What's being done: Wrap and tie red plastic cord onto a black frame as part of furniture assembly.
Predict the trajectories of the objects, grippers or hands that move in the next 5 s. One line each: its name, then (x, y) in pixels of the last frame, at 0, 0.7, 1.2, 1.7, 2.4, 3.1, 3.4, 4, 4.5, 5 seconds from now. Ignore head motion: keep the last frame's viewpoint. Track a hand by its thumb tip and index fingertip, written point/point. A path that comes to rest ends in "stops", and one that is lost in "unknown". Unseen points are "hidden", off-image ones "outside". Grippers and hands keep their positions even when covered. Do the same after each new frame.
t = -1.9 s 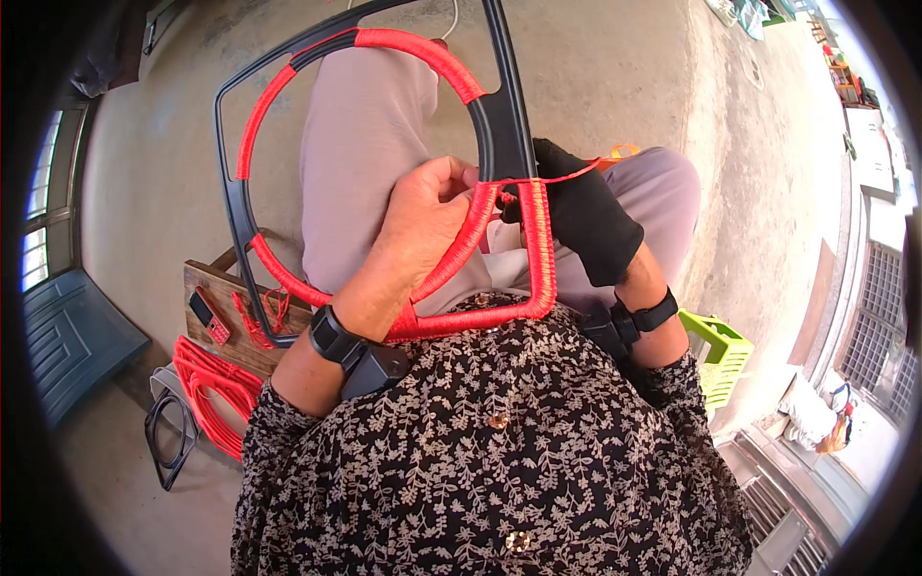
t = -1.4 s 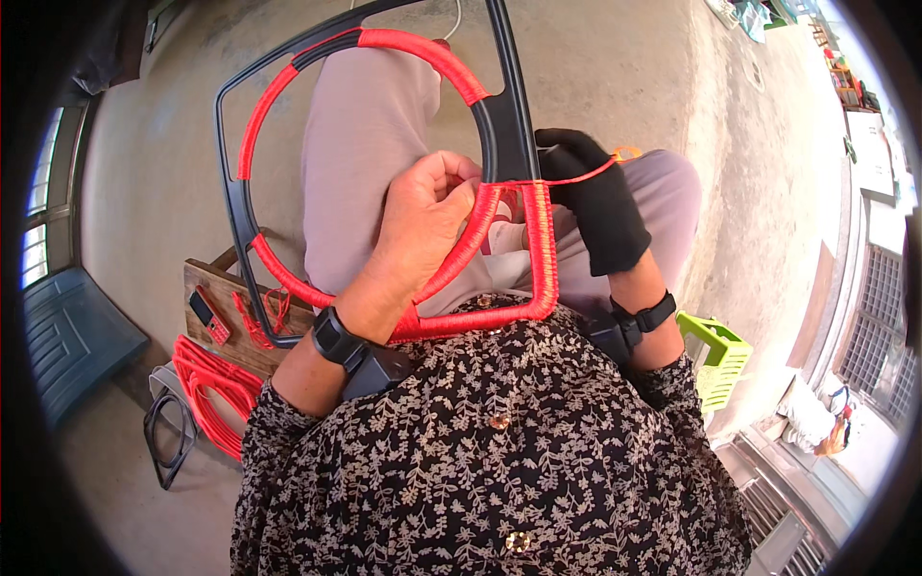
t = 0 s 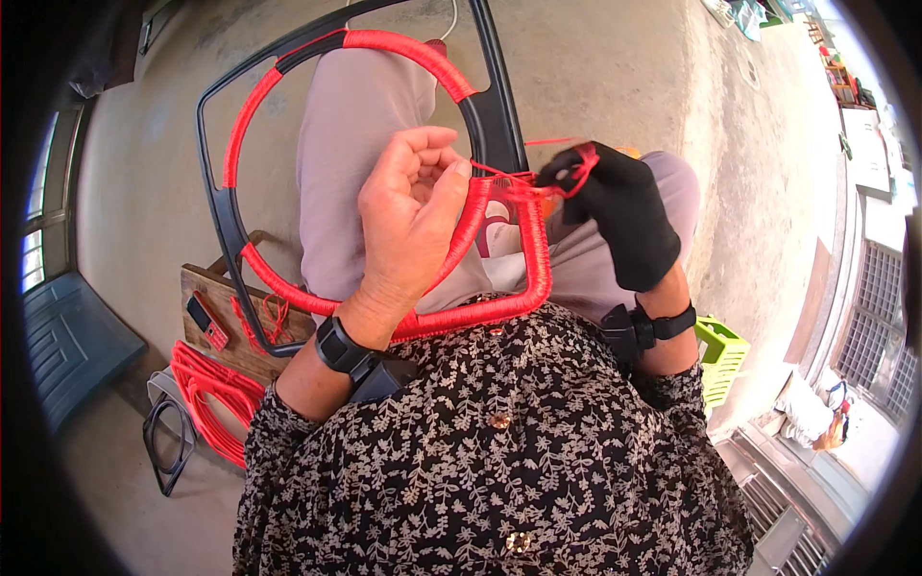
black frame partly wrapped in red cord: (496, 140) (494, 141) (500, 141) (510, 147) (506, 158) (494, 142) (497, 141) (494, 143) (491, 137) (490, 135)
red plastic cord strand: (565, 184) (596, 193) (558, 166) (582, 167) (584, 195) (488, 141) (481, 97) (540, 134) (623, 194) (571, 239)
left hand: (460, 165)/(452, 137) (474, 172)/(474, 157) (479, 176)/(478, 180) (478, 176)/(485, 188) (480, 190)/(479, 205) (446, 160)/(460, 156) (463, 172)/(476, 161) (471, 168)/(489, 160) (469, 166)/(482, 153) (467, 167)/(475, 168)
right hand: (564, 172)/(551, 170) (664, 170)/(650, 154) (562, 171)/(545, 172) (595, 151)/(579, 178) (631, 161)/(612, 164) (539, 167)/(537, 126) (558, 161)/(540, 165) (559, 167)/(542, 162) (711, 238)/(697, 172) (643, 202)/(616, 166)

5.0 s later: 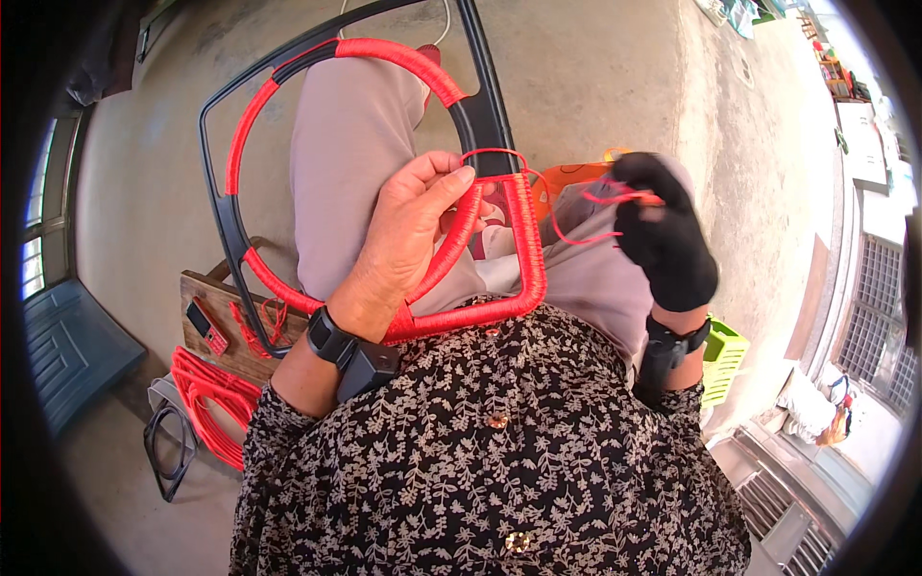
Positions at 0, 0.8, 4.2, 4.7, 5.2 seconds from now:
red plastic cord strand: (568, 239) (524, 162) (533, 174) stops
right hand: (639, 201)/(611, 165) (544, 183)/(532, 187) (552, 176)/(537, 193) stops

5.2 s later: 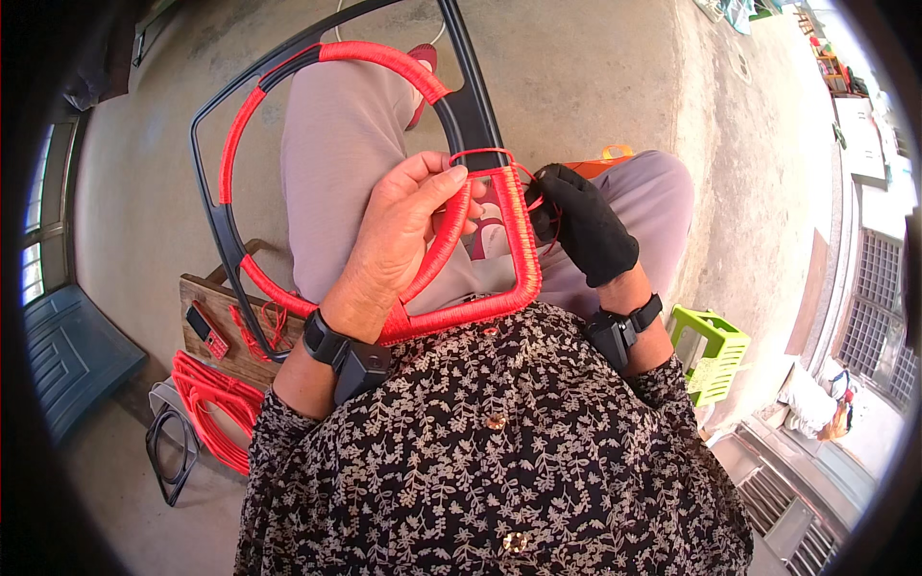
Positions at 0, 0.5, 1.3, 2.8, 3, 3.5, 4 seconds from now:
red plastic cord strand: (530, 174) (527, 173) (523, 169) (572, 200) (593, 183) (534, 178) (516, 173)

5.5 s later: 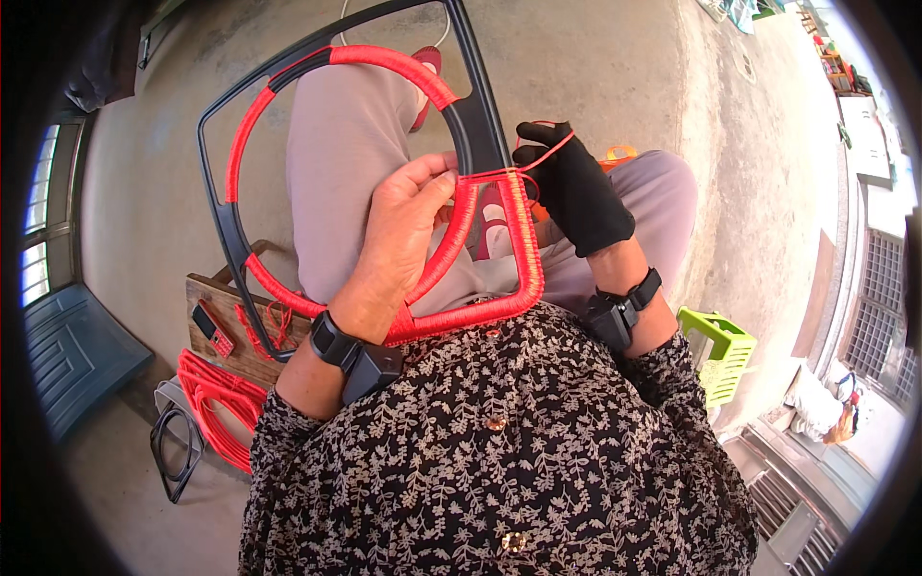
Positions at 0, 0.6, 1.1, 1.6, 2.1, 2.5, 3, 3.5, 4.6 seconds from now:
red plastic cord strand: (552, 151) (574, 171) (556, 169) (548, 169) (546, 170) (544, 170) (537, 168) (527, 164) (523, 165)
right hand: (547, 139)/(519, 134) (565, 135)/(529, 139) (537, 150)/(513, 147) (530, 155)/(508, 155) (517, 181)/(502, 164) (511, 190)/(500, 171) (523, 167)/(501, 163) (518, 163)/(500, 166) (513, 169)/(498, 169)

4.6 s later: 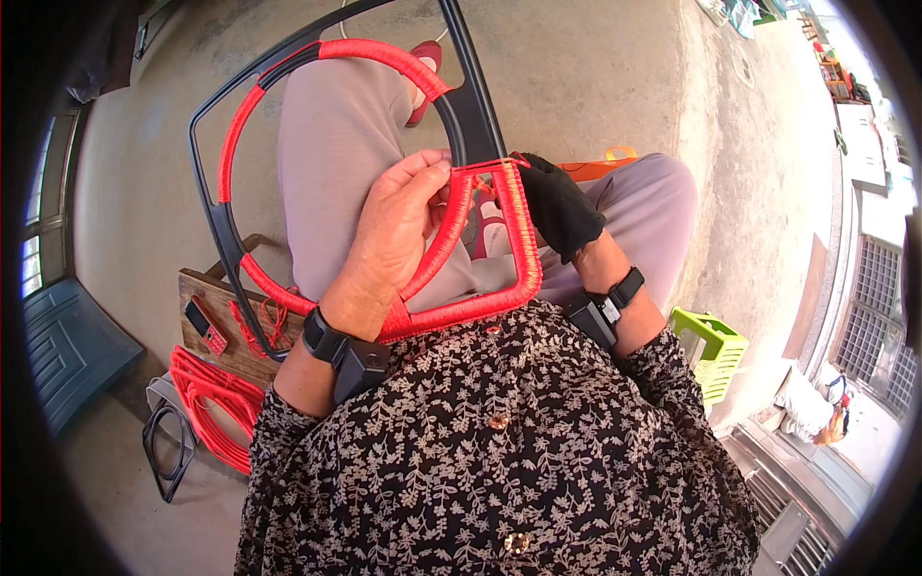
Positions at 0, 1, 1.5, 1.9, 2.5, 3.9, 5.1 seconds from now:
red plastic cord strand: (523, 163) (520, 164) (517, 161) (516, 160) (517, 159) (517, 160) (514, 198)
left hand: (441, 164)/(453, 159) (444, 164)/(457, 162) (441, 162)/(453, 162) (440, 161)/(455, 161) (439, 160)/(454, 159) (442, 161)/(457, 160) (442, 175)/(451, 180)
right hand: (512, 167)/(496, 167) (507, 172)/(490, 171) (508, 175)/(492, 170) (509, 171)/(494, 168) (508, 173)/(491, 168) (504, 176)/(490, 173) (547, 241)/(530, 239)

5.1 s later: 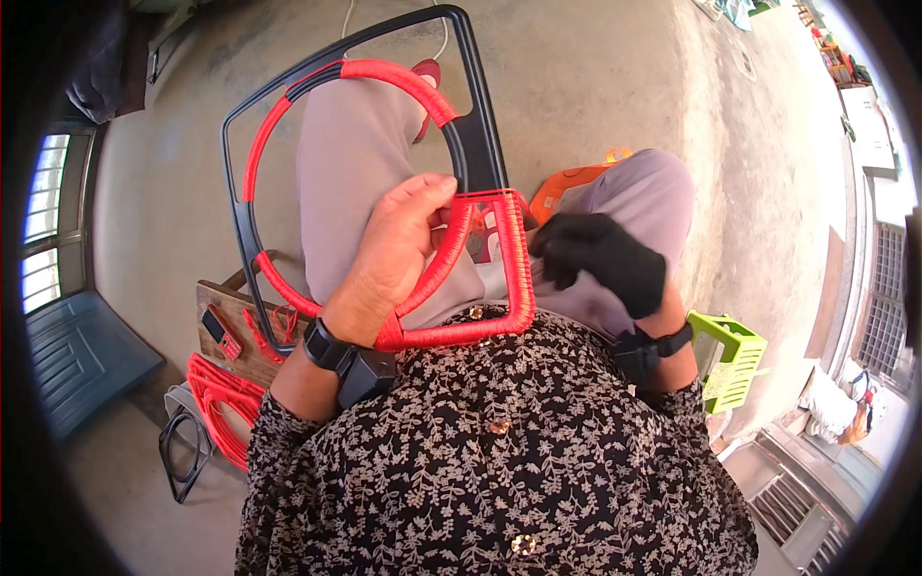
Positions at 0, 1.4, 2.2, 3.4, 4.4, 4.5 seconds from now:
black frame partly wrapped in red cord: (475, 154) (496, 150) (493, 161) (404, 128) (457, 152) (458, 153)
red plastic cord strand: (521, 204) (572, 187) (604, 180) (526, 209) (560, 203) (564, 204)
left hand: (447, 184)/(456, 189) (463, 163)/(475, 163) (467, 188)/(470, 202) (378, 157)/(387, 168) (431, 179)/(431, 187) (435, 182)/(434, 190)
right hand: (555, 246)/(540, 244) (651, 145)/(645, 142) (677, 146)/(675, 143) (636, 275)/(630, 285) (662, 217)/(655, 213) (665, 212)/(658, 208)

